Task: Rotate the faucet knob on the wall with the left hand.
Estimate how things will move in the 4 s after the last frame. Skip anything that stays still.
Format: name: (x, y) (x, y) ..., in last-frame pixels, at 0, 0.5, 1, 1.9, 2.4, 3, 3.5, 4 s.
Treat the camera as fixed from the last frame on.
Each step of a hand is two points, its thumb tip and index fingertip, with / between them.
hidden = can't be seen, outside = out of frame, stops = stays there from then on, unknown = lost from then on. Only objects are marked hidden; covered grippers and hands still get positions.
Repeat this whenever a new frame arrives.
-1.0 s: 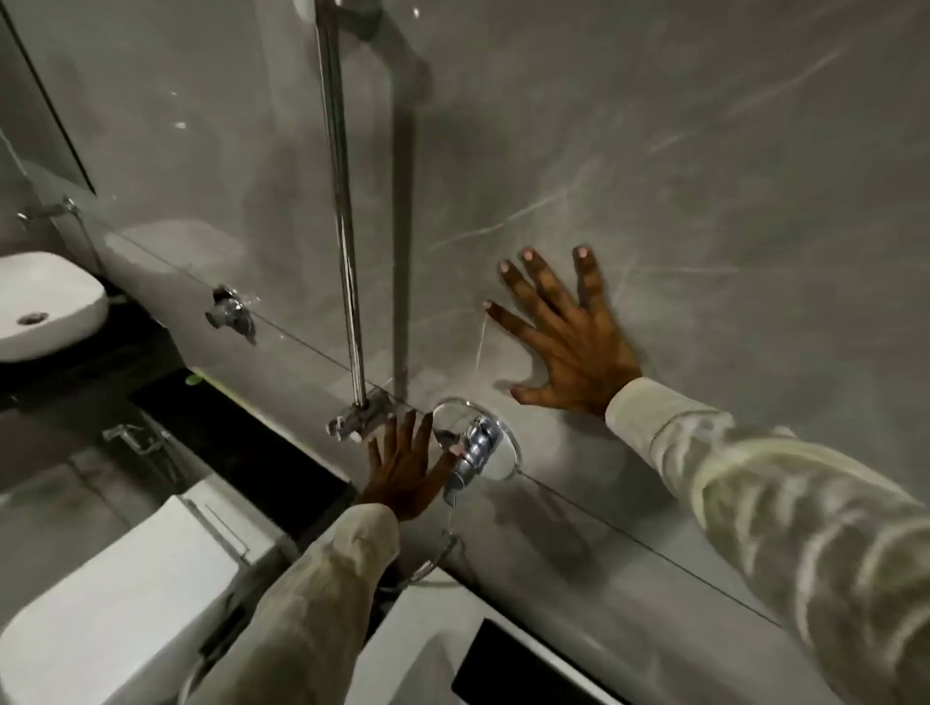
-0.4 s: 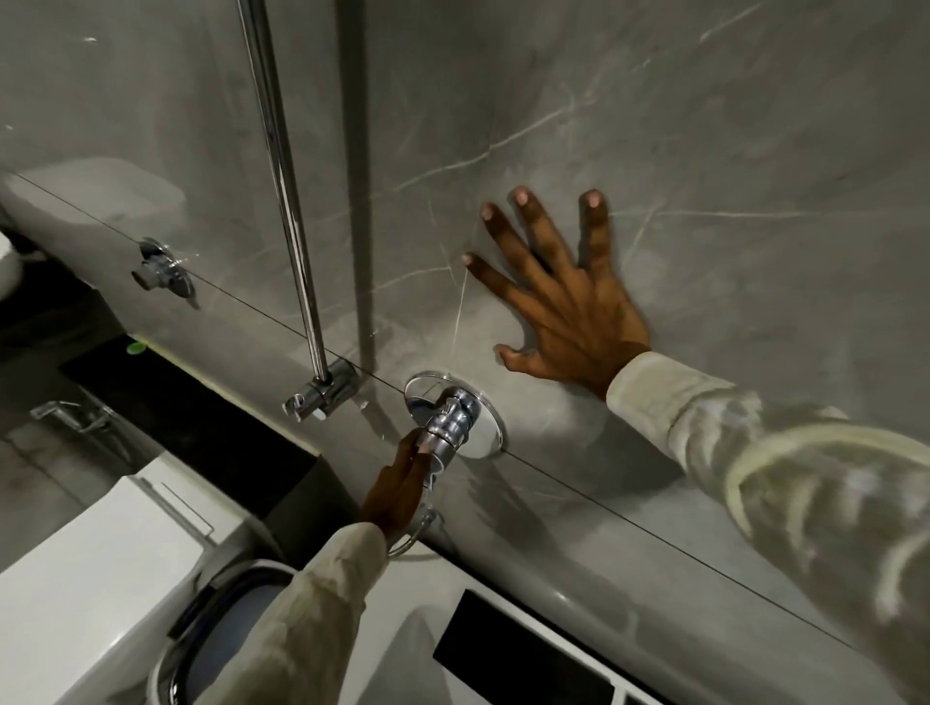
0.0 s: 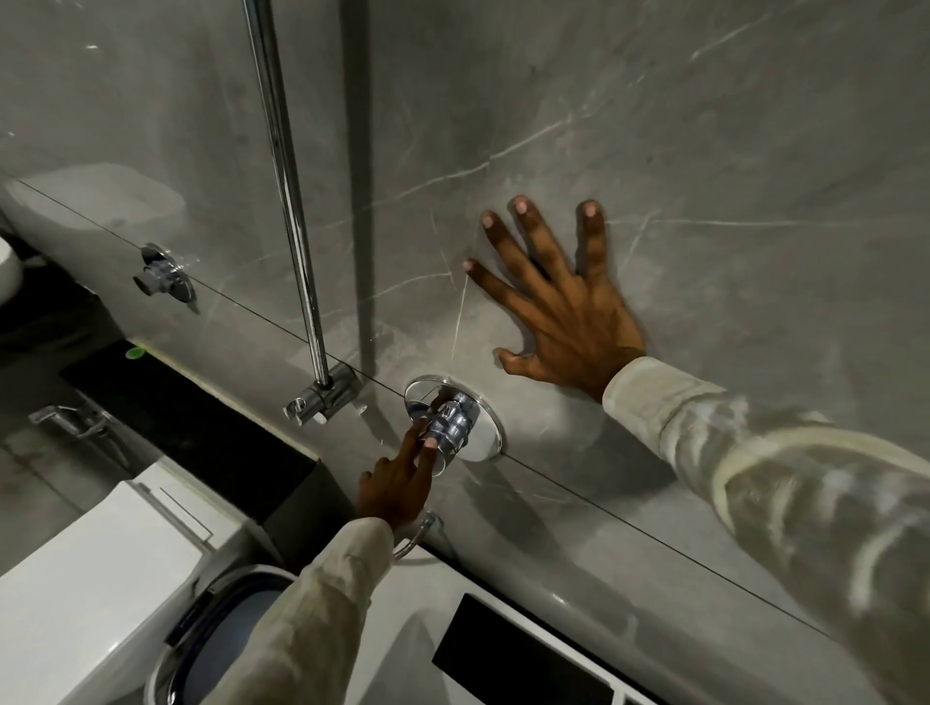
left hand: (431, 442)/(420, 416) (440, 423)/(430, 402) (443, 421)/(447, 414) (449, 415)/(449, 415) (449, 417)/(448, 416) (458, 414)/(451, 423) (441, 441)/(446, 423) (449, 442)/(453, 417)

